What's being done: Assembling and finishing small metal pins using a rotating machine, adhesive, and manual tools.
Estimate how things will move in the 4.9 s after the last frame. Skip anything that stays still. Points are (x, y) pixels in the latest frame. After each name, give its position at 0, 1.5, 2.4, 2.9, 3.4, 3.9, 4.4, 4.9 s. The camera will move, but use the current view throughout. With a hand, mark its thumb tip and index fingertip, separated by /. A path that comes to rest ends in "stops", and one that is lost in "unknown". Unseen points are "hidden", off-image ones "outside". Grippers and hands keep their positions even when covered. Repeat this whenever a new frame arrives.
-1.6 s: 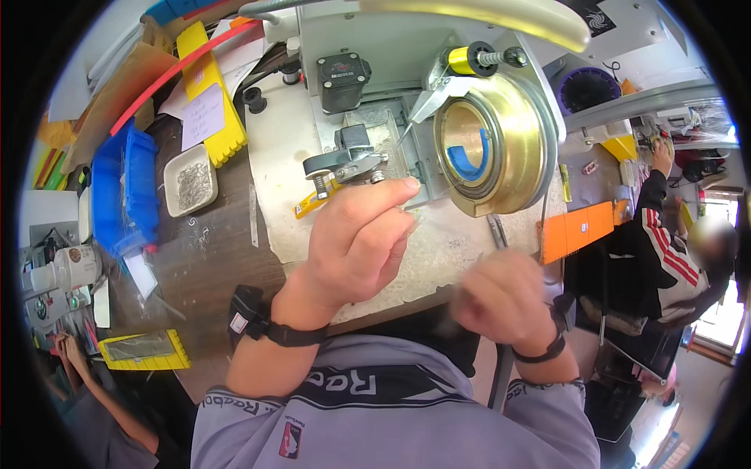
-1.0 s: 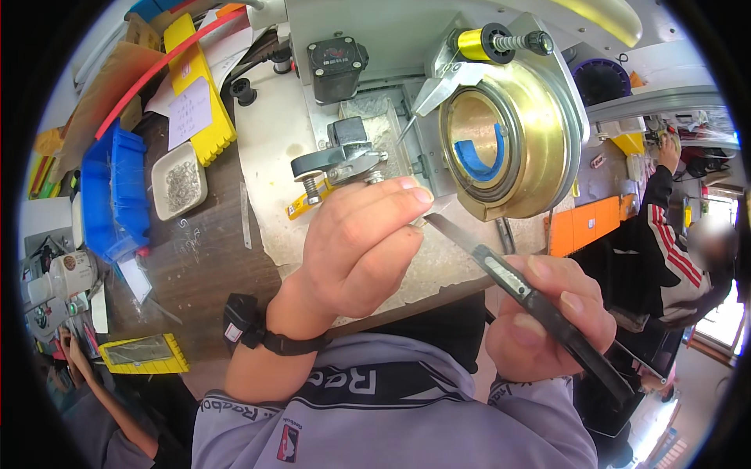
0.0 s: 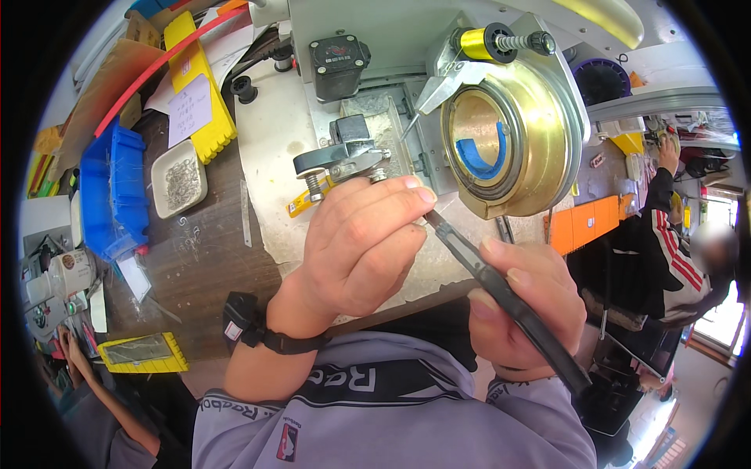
black craft knife: (505, 297) (441, 282) (453, 270) stops
small metal hook with thin line: hidden (430, 224) (457, 210) (575, 129) (513, 129) (552, 201) (547, 298) (542, 314)
right hand: (464, 286)/(512, 272) (451, 300)/(445, 282) (473, 219)/(482, 212) (551, 177)/(564, 144) (518, 141)/(518, 131) (554, 218)/(557, 205) (553, 307)/(560, 298) (545, 316)/(556, 313)

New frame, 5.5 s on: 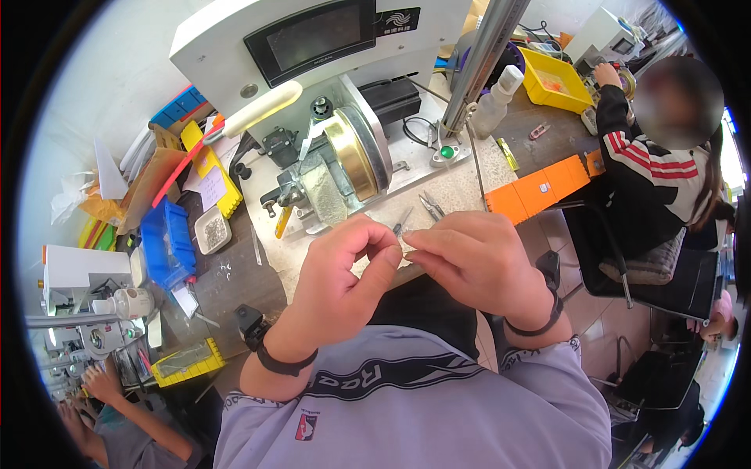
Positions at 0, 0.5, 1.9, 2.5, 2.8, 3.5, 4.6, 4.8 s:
small metal hook with thin line: (401, 242) hidden hidden hidden hidden (343, 317) (351, 314) (351, 315)
left hand: (397, 254)/(388, 255) (369, 245)/(366, 241) (296, 304)/(295, 309) (286, 297)/(289, 303) (267, 289)/(269, 290) (316, 306)/(321, 321) (344, 304)/(336, 303) (346, 308)/(336, 309)
right hand: (420, 257)/(418, 242) (421, 225)/(421, 208) unknown

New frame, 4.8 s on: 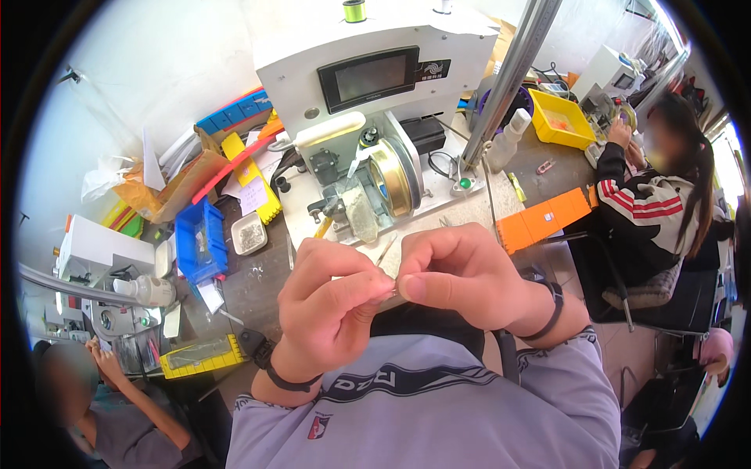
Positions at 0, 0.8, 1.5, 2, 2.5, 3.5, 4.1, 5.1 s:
left hand: (390, 285)/(385, 280) (263, 263)/(276, 257) (500, 248)/(498, 241) (535, 258)/(540, 234) (537, 255)/(544, 233) (501, 259)/(510, 253) (503, 273)/(517, 251) (508, 270)/(526, 246)
right hand: (405, 288)/(401, 289) (590, 140)/(575, 160) (647, 267)/(642, 267) (544, 240)/(539, 240) (537, 242)/(532, 243) (525, 258)/(526, 258) (519, 254)/(522, 252) (531, 255)/(532, 252)

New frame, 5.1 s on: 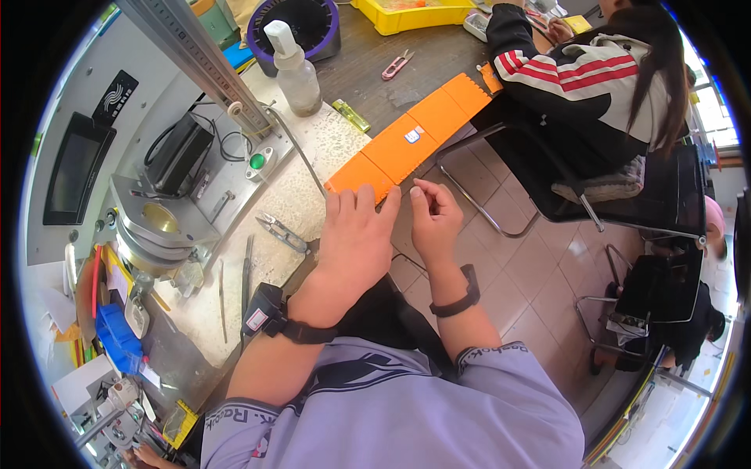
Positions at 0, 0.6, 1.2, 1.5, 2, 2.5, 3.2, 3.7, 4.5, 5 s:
left hand: (379, 233)/(392, 191) (380, 233)/(392, 189) (376, 239)/(394, 190) (374, 232)/(387, 188) (379, 207)/(370, 198) (377, 262)/(372, 243) outside (238, 394)/(230, 399) (240, 347)/(234, 347) (242, 344)/(233, 342)
right hand: (414, 192)/(416, 186) (410, 190)/(410, 184) (427, 178)/(427, 169) (420, 183)/(422, 170) (422, 187)/(424, 173) (423, 215)/(421, 204) (409, 140)/(417, 124) (459, 104)/(486, 88) (451, 107)/(482, 91) (454, 100)/(491, 87)

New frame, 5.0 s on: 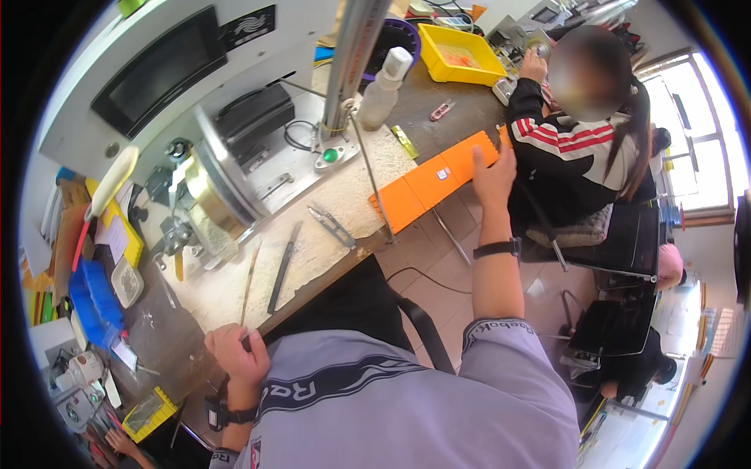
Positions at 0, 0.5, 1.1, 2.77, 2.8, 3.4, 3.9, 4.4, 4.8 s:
pinch of small metal hooks: hidden hidden (127, 289) (137, 279) (136, 279) (132, 277) (152, 314) (161, 322) (163, 314)
left hand: (253, 332)/(244, 329) (235, 352)/(232, 355) (169, 334)/(161, 328) (171, 328)/(164, 323) (171, 328)/(165, 323) (169, 328)/(164, 323) (165, 330)/(161, 325) (164, 331)/(160, 325) (173, 332)/(169, 321)
right hand: (476, 149)/(504, 144) (352, 256)/(346, 234) (179, 330)/(164, 312) (147, 278)/(150, 267) (147, 278)/(150, 268) (140, 275)/(143, 265) (161, 307)/(165, 296) (170, 308)/(171, 300) (177, 305)/(170, 296)

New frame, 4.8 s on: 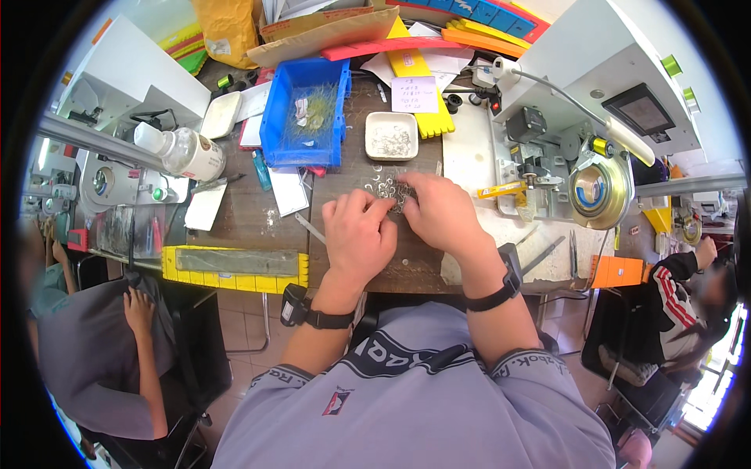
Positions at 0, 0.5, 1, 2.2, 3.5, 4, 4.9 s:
single small metal hook: hidden hidden hidden hidden (402, 209) (457, 244) (543, 255)
left hand: (385, 217)/(391, 205) (386, 217)/(388, 195) (389, 225)/(394, 215) (385, 221)/(388, 214) (402, 217)/(395, 213) (442, 252)/(440, 248) (512, 269)/(513, 229)
right hand: (413, 200)/(405, 186) (423, 210)/(412, 204) (434, 222)/(426, 209) (441, 230)/(427, 212) (413, 227)/(408, 220) (463, 252)/(465, 246) (538, 261)/(536, 265)

